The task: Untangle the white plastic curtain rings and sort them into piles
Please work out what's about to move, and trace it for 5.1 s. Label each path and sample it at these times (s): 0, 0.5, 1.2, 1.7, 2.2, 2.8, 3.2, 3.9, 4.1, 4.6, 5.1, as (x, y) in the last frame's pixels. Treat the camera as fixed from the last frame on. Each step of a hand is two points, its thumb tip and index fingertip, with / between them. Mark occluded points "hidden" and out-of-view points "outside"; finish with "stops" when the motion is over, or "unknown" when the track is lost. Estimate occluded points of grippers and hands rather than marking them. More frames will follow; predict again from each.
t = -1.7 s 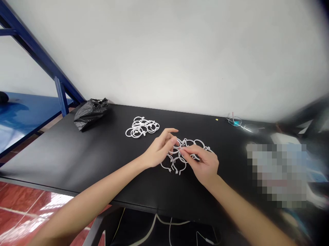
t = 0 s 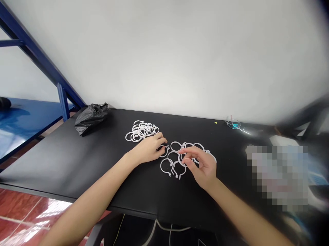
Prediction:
white plastic curtain ring: (163, 151) (173, 154) (176, 160) hidden hidden (138, 124) (138, 124) hidden hidden hidden hidden
white plastic curtain ring: (166, 166) (166, 166) (166, 166) (166, 166) (166, 165) (170, 155) (168, 154) hidden hidden hidden hidden
left hand: (164, 147)/(167, 145) (177, 153)/(176, 152) (182, 163)/(175, 166) (148, 123)/(142, 125) (149, 126)/(142, 125) (177, 152)/(175, 157) (174, 148)/(172, 150) (152, 127)/(143, 124) (151, 129)/(144, 124) (164, 134)/(164, 130) (173, 148)/(169, 156)
right hand: (185, 158)/(182, 153) (181, 154)/(176, 150) (180, 161)/(179, 164) (182, 152)/(180, 154) (165, 173)/(164, 170) (175, 160)/(175, 160) (176, 159)/(174, 160) (179, 155)/(176, 153) (168, 165)/(170, 160) (174, 159)/(169, 160) (176, 159)/(173, 159)

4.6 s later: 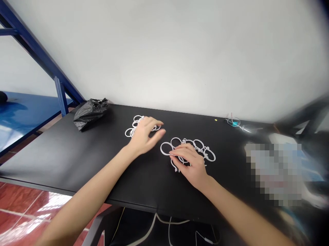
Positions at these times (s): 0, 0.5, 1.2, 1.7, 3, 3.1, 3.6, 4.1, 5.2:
white plastic curtain ring: (177, 163) (177, 163) (177, 163) (175, 163) (170, 150) (169, 150) (168, 149) hidden hidden
left hand: (164, 130)/(164, 126) (173, 144)/(168, 152) (151, 122)/(146, 120) (150, 125)/(145, 122) (177, 149)/(178, 147) (176, 149)/(175, 150) (174, 148)/(173, 149) (148, 120)/(142, 119) (174, 137)/(178, 145)
right hand: (174, 154)/(169, 156) (175, 154)/(173, 154) (176, 155)/(173, 155) (168, 164)/(169, 166) (178, 155)/(171, 154) (176, 155)/(172, 151) (178, 155)/(175, 153) (177, 151)/(174, 150) (181, 149)/(178, 148)

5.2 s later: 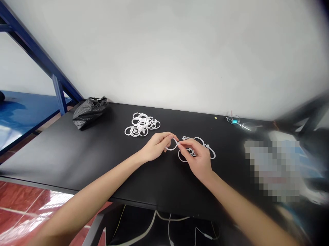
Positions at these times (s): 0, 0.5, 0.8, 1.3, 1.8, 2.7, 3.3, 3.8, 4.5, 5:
white plastic curtain ring: hidden hidden hidden (179, 156) (180, 146) (155, 142) stops
white plastic curtain ring: hidden hidden hidden hidden (196, 164) (171, 147) (151, 127) hidden hidden hidden
white plastic curtain ring: hidden hidden hidden hidden hidden hidden hidden (185, 147) (177, 143) (174, 144)
left hand: (174, 135)/(178, 143) (174, 145)/(171, 154) (156, 120)/(151, 123) (151, 124)/(145, 122) (172, 134)/(172, 134) (178, 147)/(175, 148) (165, 129)/(155, 129) (156, 125)/(153, 125) (180, 151)/(181, 139) (181, 148)/(173, 149)
right hand: (180, 147)/(178, 146) (175, 153)/(176, 156) (178, 150)/(179, 150) (175, 157)/(177, 163) (183, 142)/(186, 144) (176, 152)/(174, 154) (181, 146)/(180, 141) (175, 150)/(181, 151) (184, 147)/(180, 149) (177, 150)/(177, 148)

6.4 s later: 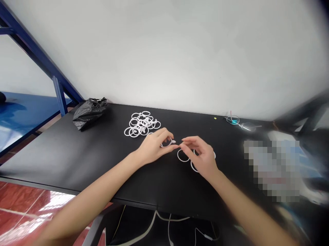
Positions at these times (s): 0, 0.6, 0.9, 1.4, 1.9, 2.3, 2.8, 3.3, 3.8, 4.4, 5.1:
white plastic curtain ring: (167, 141) (160, 140) (154, 133) (154, 133) (154, 133) (154, 133) (154, 133) (154, 133) hidden hidden hidden
white plastic curtain ring: (184, 155) (179, 155) (175, 152) (169, 149) (171, 151) (169, 150) (170, 149) (171, 150) (157, 146) (157, 146) hidden
white plastic curtain ring: (197, 142) (197, 142) (197, 142) (197, 142) (197, 142) (197, 142) (197, 142) (197, 142) (195, 143) (181, 149) (174, 148)
left hand: (176, 146)/(172, 141) (174, 142)/(169, 139) (178, 144)/(176, 153) (176, 138)/(175, 148) (173, 145)/(173, 151) (173, 145)/(169, 154) (173, 145)/(171, 155) (175, 146)/(171, 157) (160, 128)/(159, 134) (187, 157)/(188, 135) (185, 154)/(178, 144)
right hand: (182, 146)/(183, 143) (181, 149)/(177, 149) (180, 148)/(179, 145) (178, 152)/(176, 150) (176, 153)/(174, 150) (176, 153)/(173, 153) (175, 152)/(175, 152) (175, 153)/(174, 154) (195, 140)/(197, 138) (180, 143)/(181, 146) (185, 150)/(179, 146)

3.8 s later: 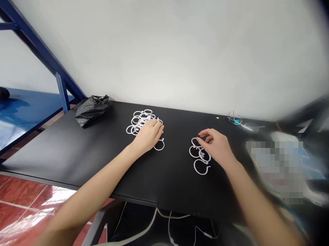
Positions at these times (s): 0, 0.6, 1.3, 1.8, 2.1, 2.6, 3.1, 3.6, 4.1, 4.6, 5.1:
white plastic curtain ring: (197, 142) (183, 148) (176, 146) (171, 140) (159, 145) hidden hidden hidden hidden hidden hidden
white plastic curtain ring: (195, 152) (195, 152) (195, 152) (195, 152) (195, 152) (192, 151) (182, 142) (177, 142) (174, 145) (162, 138) hidden
white plastic curtain ring: (205, 156) (205, 156) (205, 156) (205, 156) (205, 156) (205, 156) (205, 156) (205, 156) (199, 153) (195, 151) (182, 147)
left hand: (162, 127)/(161, 133) (189, 156)/(191, 134) (187, 153)/(180, 143) (179, 143)/(172, 137) (166, 131)/(165, 122) (180, 150)/(181, 149) (183, 149)/(182, 148) (183, 145)/(181, 133) (180, 141)/(177, 146) (169, 134)/(166, 128) (184, 156)/(174, 153)
right hand: (197, 139)/(198, 138) (182, 142)/(183, 144) (187, 149)/(181, 145) (194, 139)/(186, 140) (196, 142)/(194, 143) (193, 146)/(191, 146) (187, 141)/(187, 137) (185, 144)/(184, 147) (183, 149)/(177, 149) (193, 146)/(192, 146) (184, 143)/(184, 143)

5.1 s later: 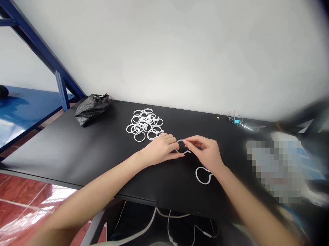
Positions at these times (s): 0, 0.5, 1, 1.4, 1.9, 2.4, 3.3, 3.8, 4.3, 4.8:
white plastic curtain ring: (182, 146) (173, 144) (172, 142) (171, 140) (171, 136) (171, 136) (171, 136) hidden hidden hidden
white plastic curtain ring: (203, 176) (203, 176) (203, 176) (199, 172) (181, 151) (174, 145) (167, 157) (163, 156) (160, 143) (184, 160)
pile of white curtain rings: (145, 124) (145, 124) (145, 124) (145, 124) (145, 124) (145, 124) (145, 124) (147, 123) (149, 120) (176, 137)
left hand: (184, 155)/(174, 153) (183, 148)/(177, 142) (179, 143)/(174, 141) (176, 139)/(175, 134) (185, 157)/(176, 153) (180, 145)/(176, 139) (170, 128)/(168, 121) (146, 123)/(146, 112) (155, 131)/(155, 117) (180, 146)/(179, 129)
right hand: (185, 142)/(184, 142) (183, 148)/(181, 146) (184, 152)/(183, 145) (195, 168)/(200, 167) (183, 149)/(178, 146) (184, 148)/(179, 145) (187, 137)/(186, 133) (155, 159)/(165, 124) (152, 145)/(153, 116) (177, 155)/(176, 133)

